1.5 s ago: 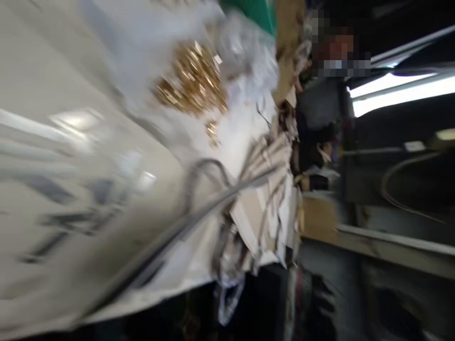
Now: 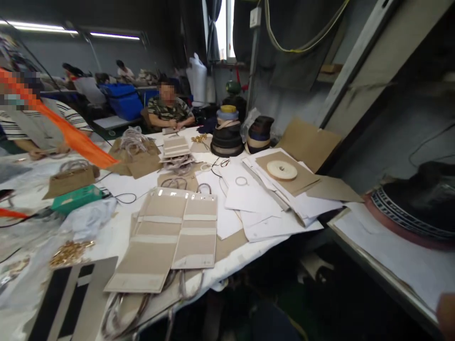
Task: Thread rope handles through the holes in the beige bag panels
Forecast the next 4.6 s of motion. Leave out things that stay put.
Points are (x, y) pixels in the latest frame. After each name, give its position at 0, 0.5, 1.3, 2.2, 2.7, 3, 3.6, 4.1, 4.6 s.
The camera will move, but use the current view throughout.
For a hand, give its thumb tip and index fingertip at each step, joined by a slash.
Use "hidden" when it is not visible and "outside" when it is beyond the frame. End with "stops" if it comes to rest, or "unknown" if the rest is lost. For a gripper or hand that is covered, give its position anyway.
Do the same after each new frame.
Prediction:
strip of cream tape: hidden hidden (241, 306) (226, 265) (226, 235) (219, 231) (218, 234) (214, 231) (219, 238)
beige bag panel: (196, 232) (196, 232) (196, 232) (196, 232) (196, 232) (196, 232) (199, 226) (197, 219) (198, 227)

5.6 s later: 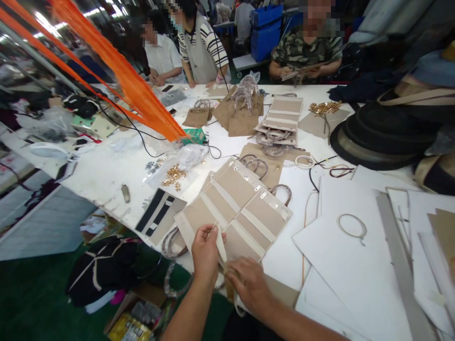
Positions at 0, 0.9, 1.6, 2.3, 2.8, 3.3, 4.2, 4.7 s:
strip of cream tape: (223, 252) (243, 247) (250, 229) hidden hidden hidden (248, 235) (249, 225)
left hand: (218, 226)/(213, 227) (248, 247)/(245, 246) (247, 230)/(249, 234) (245, 227)/(247, 231) (252, 244)/(255, 245) (254, 239)/(245, 243) (253, 236)/(254, 235) (248, 227)/(250, 232)
right hand: (227, 274)/(224, 267) (251, 242)/(252, 246) (256, 220)/(259, 224) (257, 190)/(259, 187) (262, 184)/(263, 185) (255, 239)/(254, 238) (258, 230)/(254, 233) (254, 224)/(255, 227)

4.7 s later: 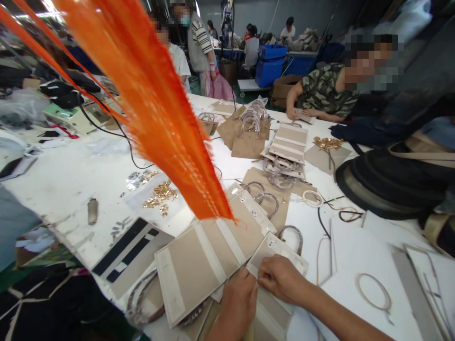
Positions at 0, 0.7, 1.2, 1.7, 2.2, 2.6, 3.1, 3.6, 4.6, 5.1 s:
strip of cream tape: (256, 282) (237, 306) (238, 311) (238, 320) outside outside outside (255, 301) (253, 295) (250, 290)
beige bag panel: (274, 298) (274, 298) (274, 298) (274, 298) (278, 316) (274, 277) stops
left hand: (255, 285)/(257, 293) (242, 268)/(243, 275) (243, 268)/(243, 272) (247, 271)/(245, 275) (269, 306)/(260, 319) (274, 312)/(263, 330) (270, 308)/(274, 305) (261, 294)/(262, 299) (265, 307)/(255, 280) unknown
right hand: (264, 282)/(265, 287) (253, 211)/(256, 208) (274, 224)/(269, 231) (281, 243)/(272, 245) (293, 270)/(288, 275) (281, 329)/(273, 317) (281, 307)/(281, 310) (273, 239)/(271, 243) unknown

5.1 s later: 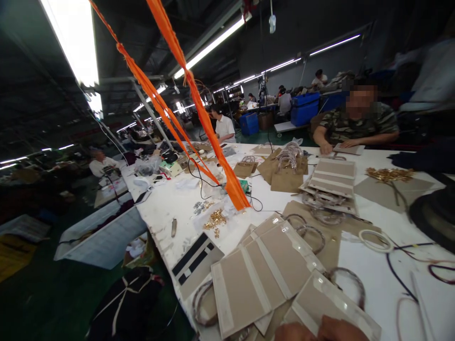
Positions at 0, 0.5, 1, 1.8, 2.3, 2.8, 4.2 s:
strip of cream tape: (300, 330) (296, 321) (289, 313) (278, 300) (250, 300) hidden outside
beige bag panel: (264, 277) (264, 277) (264, 277) (255, 270) (266, 260) outside outside

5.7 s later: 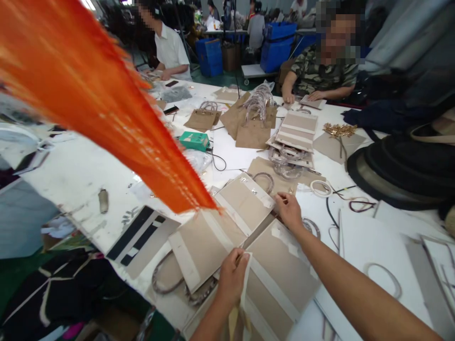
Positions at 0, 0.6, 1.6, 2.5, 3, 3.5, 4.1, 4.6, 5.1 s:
strip of cream tape: (243, 289) (258, 298) (244, 277) (236, 294) (248, 336) outside (276, 316) (273, 302) outside
beige bag panel: (220, 229) (220, 229) (220, 229) (222, 233) outside (257, 299) (269, 298) stops
left hand: (248, 254)/(249, 261) (266, 276)/(259, 266) (248, 245)/(246, 253) (236, 264)/(237, 276) unknown
right hand: (277, 196)/(277, 196) (265, 269)/(264, 270) (257, 190)/(257, 192) (264, 198)/(261, 200) (420, 314)/(368, 292) (295, 237)/(290, 231) (284, 312)/(272, 295) (286, 282)/(287, 285) (282, 242)/(283, 247)

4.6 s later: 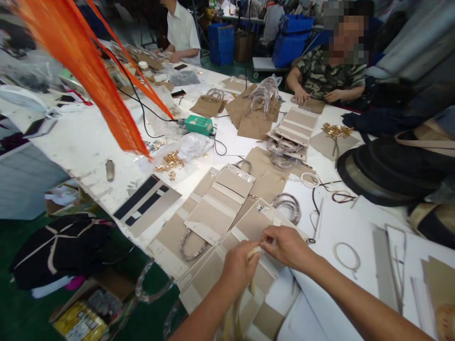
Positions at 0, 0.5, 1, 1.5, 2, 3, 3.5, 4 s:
strip of cream tape: (252, 258) (241, 302) (245, 267) (244, 266) (247, 255) (242, 243) stops
left hand: (259, 254)/(261, 247) (261, 248)/(264, 252) (247, 246)/(250, 244) (248, 247)/(250, 239) (252, 241)/(250, 239) (242, 233)/(244, 232) (243, 231)/(244, 232) (244, 229)/(245, 227)
right hand: (264, 244)/(265, 246) (266, 216)/(266, 220) (261, 204)/(261, 207) (258, 204)/(259, 206) (259, 211)/(257, 205) (240, 173)/(241, 178) (244, 170)/(242, 170) (254, 205)/(254, 201)

